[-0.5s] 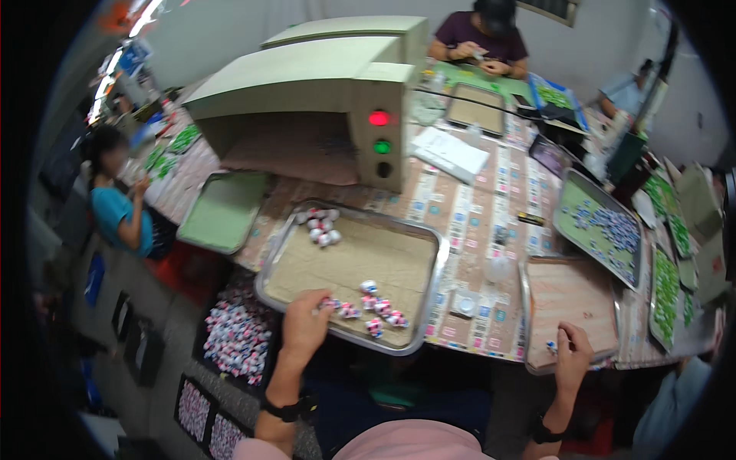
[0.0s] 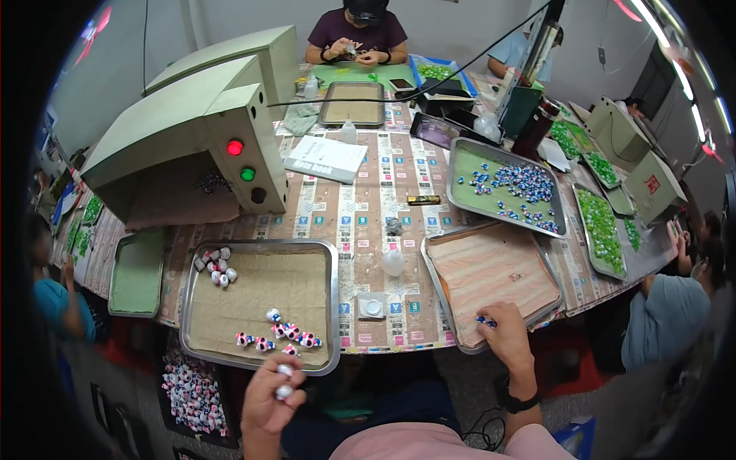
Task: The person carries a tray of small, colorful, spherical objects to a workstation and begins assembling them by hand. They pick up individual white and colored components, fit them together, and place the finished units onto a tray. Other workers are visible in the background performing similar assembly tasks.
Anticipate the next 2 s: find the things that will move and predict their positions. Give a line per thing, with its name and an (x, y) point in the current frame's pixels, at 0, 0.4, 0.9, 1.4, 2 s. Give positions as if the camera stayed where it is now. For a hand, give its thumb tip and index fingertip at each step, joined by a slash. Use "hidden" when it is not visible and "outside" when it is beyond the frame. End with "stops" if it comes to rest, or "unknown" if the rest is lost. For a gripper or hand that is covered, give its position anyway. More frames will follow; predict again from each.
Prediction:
white and pink round toy parts: (284, 381) (333, 381) (339, 379) (343, 378) (350, 362)
small blue toy part: (482, 320) (463, 311) (395, 325) (382, 309) (387, 303)
left hand: (282, 372)/(290, 360) (325, 371)/(343, 362) (324, 380)/(338, 365) (333, 382)/(346, 367) (342, 365)/(355, 356)
right hand: (486, 323)/(485, 314) (461, 318)/(459, 308) (400, 331)/(397, 321) (388, 312)/(384, 303) (389, 304)/(387, 295)

